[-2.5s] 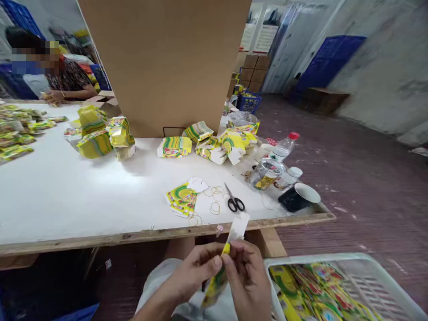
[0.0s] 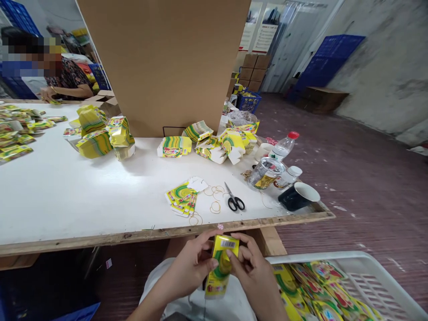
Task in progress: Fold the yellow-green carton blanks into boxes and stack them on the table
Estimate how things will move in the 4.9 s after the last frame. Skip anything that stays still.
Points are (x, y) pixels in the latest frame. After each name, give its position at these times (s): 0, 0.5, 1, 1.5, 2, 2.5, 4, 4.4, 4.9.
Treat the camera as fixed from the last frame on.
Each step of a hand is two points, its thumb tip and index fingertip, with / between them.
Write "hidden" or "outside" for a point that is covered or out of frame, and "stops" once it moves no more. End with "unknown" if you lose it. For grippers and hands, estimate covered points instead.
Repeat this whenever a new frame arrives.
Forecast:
yellow-green carton: (221, 265) (235, 268) (286, 275) (295, 277) stops
yellow-green carton: (183, 193) (183, 193) (183, 192) (222, 238) (220, 264) (217, 252) (224, 250) (225, 275) (226, 265)
left hand: (227, 263)/(228, 233) (234, 266)/(238, 236) (175, 198)/(178, 190) (217, 245)/(221, 246) (221, 252)/(231, 251) (210, 232)/(228, 239) (220, 248)/(215, 219) (221, 277)/(220, 248) (226, 262)/(224, 236)
right hand: (227, 247)/(229, 238) (247, 252)/(240, 242) (263, 254)/(263, 244) (226, 245)/(229, 227) (233, 251)/(237, 241) (224, 245)/(227, 224) (235, 247)/(234, 227) (238, 252)/(233, 256) (247, 247)/(242, 233)

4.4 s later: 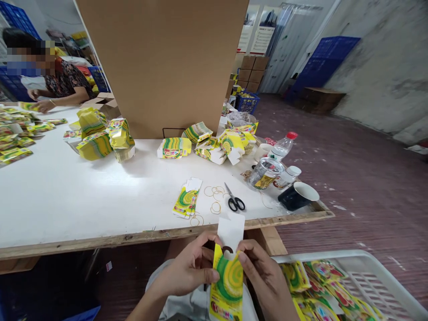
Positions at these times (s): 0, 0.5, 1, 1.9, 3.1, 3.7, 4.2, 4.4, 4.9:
yellow-green carton: (227, 275) (228, 264) (228, 266) hidden (294, 277) stops
yellow-green carton: (187, 198) (187, 198) (187, 198) (189, 195) (224, 265) (224, 247) (226, 273) (227, 272) (221, 262)
left hand: (224, 277)/(222, 248) (228, 262)/(226, 236) (228, 263)/(226, 235) (185, 208)/(180, 196) (226, 253)/(240, 256) (221, 239)/(223, 232) (224, 265)/(222, 244) (226, 269)/(222, 230) (222, 255)/(226, 235)
right hand: (239, 252)/(234, 256) (248, 247)/(243, 233) (232, 249)/(232, 235) unknown

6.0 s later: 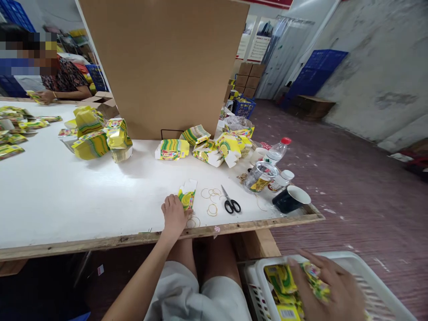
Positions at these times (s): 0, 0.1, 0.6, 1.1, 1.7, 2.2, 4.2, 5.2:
yellow-green carton: (186, 197) (189, 198) (184, 190) (234, 245) (224, 252) (229, 252) hidden hidden
bundle of yellow-green carton blanks: (173, 149) (173, 149) (173, 149) (173, 149) (173, 149) (173, 149) (173, 149) (173, 161)
left hand: (189, 208)/(184, 197) (188, 210)/(182, 200) (174, 197)/(178, 191) (227, 251)/(234, 247) (222, 242)/(231, 244) (224, 252)/(218, 223) (188, 196)/(189, 178) (175, 174)/(175, 154)
right hand: (296, 262)/(299, 252) (276, 252)/(277, 244) (242, 245)/(240, 237) (236, 246)/(239, 237) (233, 247)/(232, 236) (238, 250)/(238, 231) (252, 242)/(251, 237) (203, 211)/(201, 214)

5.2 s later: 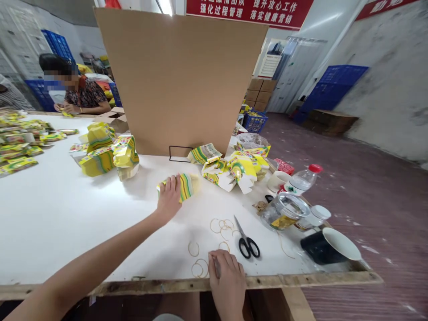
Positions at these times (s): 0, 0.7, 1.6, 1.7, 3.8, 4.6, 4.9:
bundle of yellow-green carton blanks: (178, 187) (192, 246) (195, 253) (194, 250) (196, 245) (195, 251) (196, 250)
black-handled scissors: (245, 241) (245, 241) (242, 236) (244, 232) (248, 244) stops
left hand: (179, 200)/(181, 177) (197, 245)/(193, 222) (191, 230)/(197, 233) (193, 227)/(196, 232) (185, 195)/(184, 189) (199, 235)/(201, 242) (200, 242)/(203, 240)
right hand: (211, 255)/(208, 257) (203, 238)/(191, 233) (241, 233)/(242, 229) (239, 232)/(236, 238) (217, 251)/(198, 237) (209, 259)/(203, 265) (219, 293)/(211, 303)

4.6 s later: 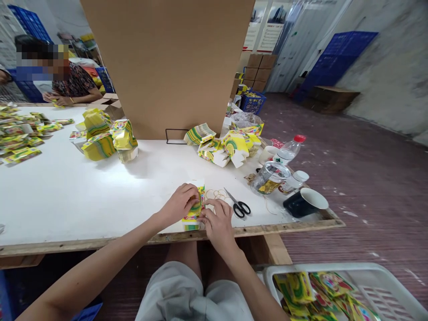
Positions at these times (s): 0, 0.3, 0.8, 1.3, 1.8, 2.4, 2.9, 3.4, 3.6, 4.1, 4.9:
yellow-green carton: hidden hidden (193, 205) (226, 236) (218, 263) (218, 277) (222, 285) (236, 286) (234, 282) (230, 291) (232, 269)
left hand: (196, 198)/(198, 203) (198, 202)/(199, 201) (189, 229)/(198, 224) (220, 285)/(233, 275) (223, 268)/(231, 262) (215, 286)/(227, 280) (228, 277)/(235, 279) (243, 280)/(247, 278) (237, 275)/(239, 252) (237, 281)/(244, 274) (238, 272)/(234, 262)
right hand: (205, 215)/(201, 220) (214, 239)/(208, 245) (212, 227)/(209, 235) (238, 253)/(231, 249) (230, 269)/(224, 245) (222, 279)/(220, 277) (233, 274)/(226, 265) (242, 283)/(240, 286) (241, 278)/(237, 282) (234, 271)/(227, 276) (240, 268)/(234, 269)

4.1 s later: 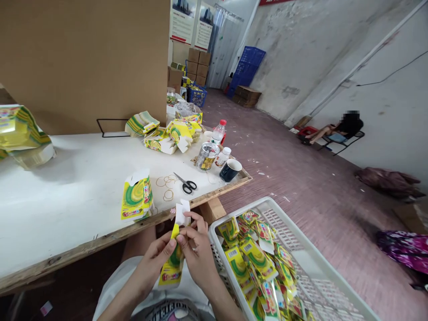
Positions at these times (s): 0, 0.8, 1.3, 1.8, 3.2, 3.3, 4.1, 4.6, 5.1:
yellow-green carton: (175, 250) (178, 233) (183, 236) (182, 252) (183, 248) (183, 250) (181, 241) hidden hidden
left hand: (177, 238)/(188, 232) (181, 233)/(181, 228) (180, 238)/(175, 213) (184, 251)/(181, 232) (186, 239)/(186, 220) (184, 231)/(186, 223) (174, 237)/(183, 230) (135, 218)/(141, 205) (125, 221)/(137, 215)
right hand: (179, 234)/(173, 240) (184, 230)/(181, 233) (192, 232)/(192, 216) (191, 228)/(188, 237) (191, 226)/(187, 222) (190, 227)/(187, 221) (197, 235)/(191, 230) (175, 223)/(173, 224) (170, 218)/(163, 223)

